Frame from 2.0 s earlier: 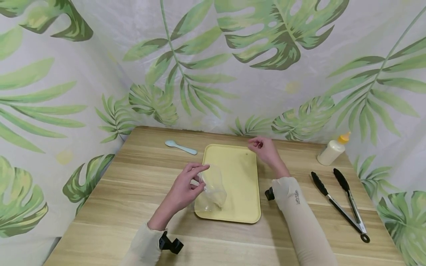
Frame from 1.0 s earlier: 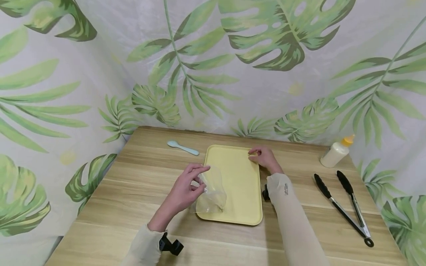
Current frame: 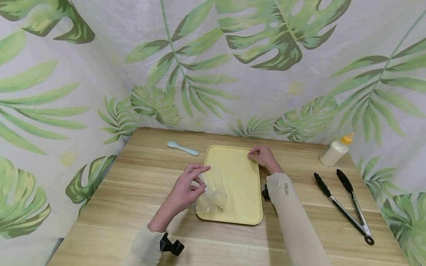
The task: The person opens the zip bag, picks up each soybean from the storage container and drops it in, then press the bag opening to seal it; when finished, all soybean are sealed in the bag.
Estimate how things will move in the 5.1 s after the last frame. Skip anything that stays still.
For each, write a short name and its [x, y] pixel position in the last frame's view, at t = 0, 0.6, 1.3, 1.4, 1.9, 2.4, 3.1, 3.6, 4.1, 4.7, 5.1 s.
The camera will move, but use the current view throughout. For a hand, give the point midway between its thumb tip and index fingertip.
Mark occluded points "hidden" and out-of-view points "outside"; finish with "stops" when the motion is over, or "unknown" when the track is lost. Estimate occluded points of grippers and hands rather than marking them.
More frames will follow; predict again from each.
soybean: [248, 156] [247, 156] [238, 159] [236, 161] [227, 169] [220, 176] [216, 178] hidden hidden hidden hidden
left hand: [201, 176] [201, 176] [203, 176] [203, 176] [204, 176] [204, 176] [203, 176] [203, 176] [203, 176] [203, 173] [198, 168]
right hand: [240, 155] [239, 155] [230, 160] [229, 161] [220, 169] [213, 176] [209, 179] [212, 177] [217, 173] [221, 174] [219, 184]

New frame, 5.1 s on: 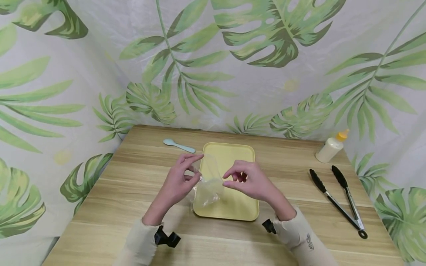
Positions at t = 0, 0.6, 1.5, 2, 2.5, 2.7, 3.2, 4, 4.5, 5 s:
left hand: [195, 165] [192, 160] [177, 155] [172, 155] [172, 156] [173, 156] [179, 160] [187, 165] stops
right hand: [216, 181] [216, 176] [227, 161] [229, 159] [233, 157] [234, 155] [209, 160] [193, 164] stops

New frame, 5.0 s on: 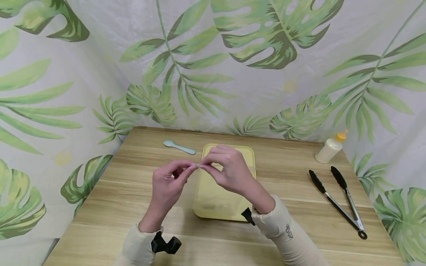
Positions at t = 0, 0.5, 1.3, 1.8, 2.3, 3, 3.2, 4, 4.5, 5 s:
clear plastic zip bag: [214, 190] [214, 189] [213, 189] [213, 189] [212, 187] [210, 185] [209, 185] [209, 183] stops
left hand: [188, 167] [187, 166] [187, 167] [186, 166] [182, 164] [179, 162] [177, 162] [175, 161] [174, 161] [170, 161]
right hand: [194, 166] [197, 166] [203, 166] [208, 166] [214, 165] [220, 164] [223, 163] [229, 163] stops

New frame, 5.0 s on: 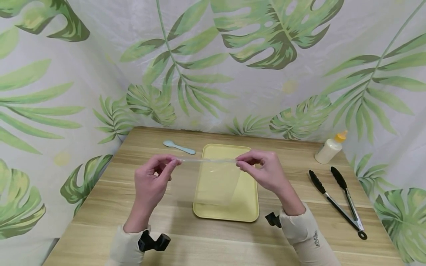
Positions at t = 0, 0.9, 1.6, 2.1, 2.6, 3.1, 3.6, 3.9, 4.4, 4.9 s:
clear plastic zip bag: [206, 183] [163, 185] [168, 181] [170, 182] [171, 182] [167, 186] stops
left hand: [170, 161] [126, 152] [138, 150] [146, 151] [148, 156] stops
right hand: [229, 163] [187, 161] [180, 149] [183, 151] [183, 154] [181, 160] stops

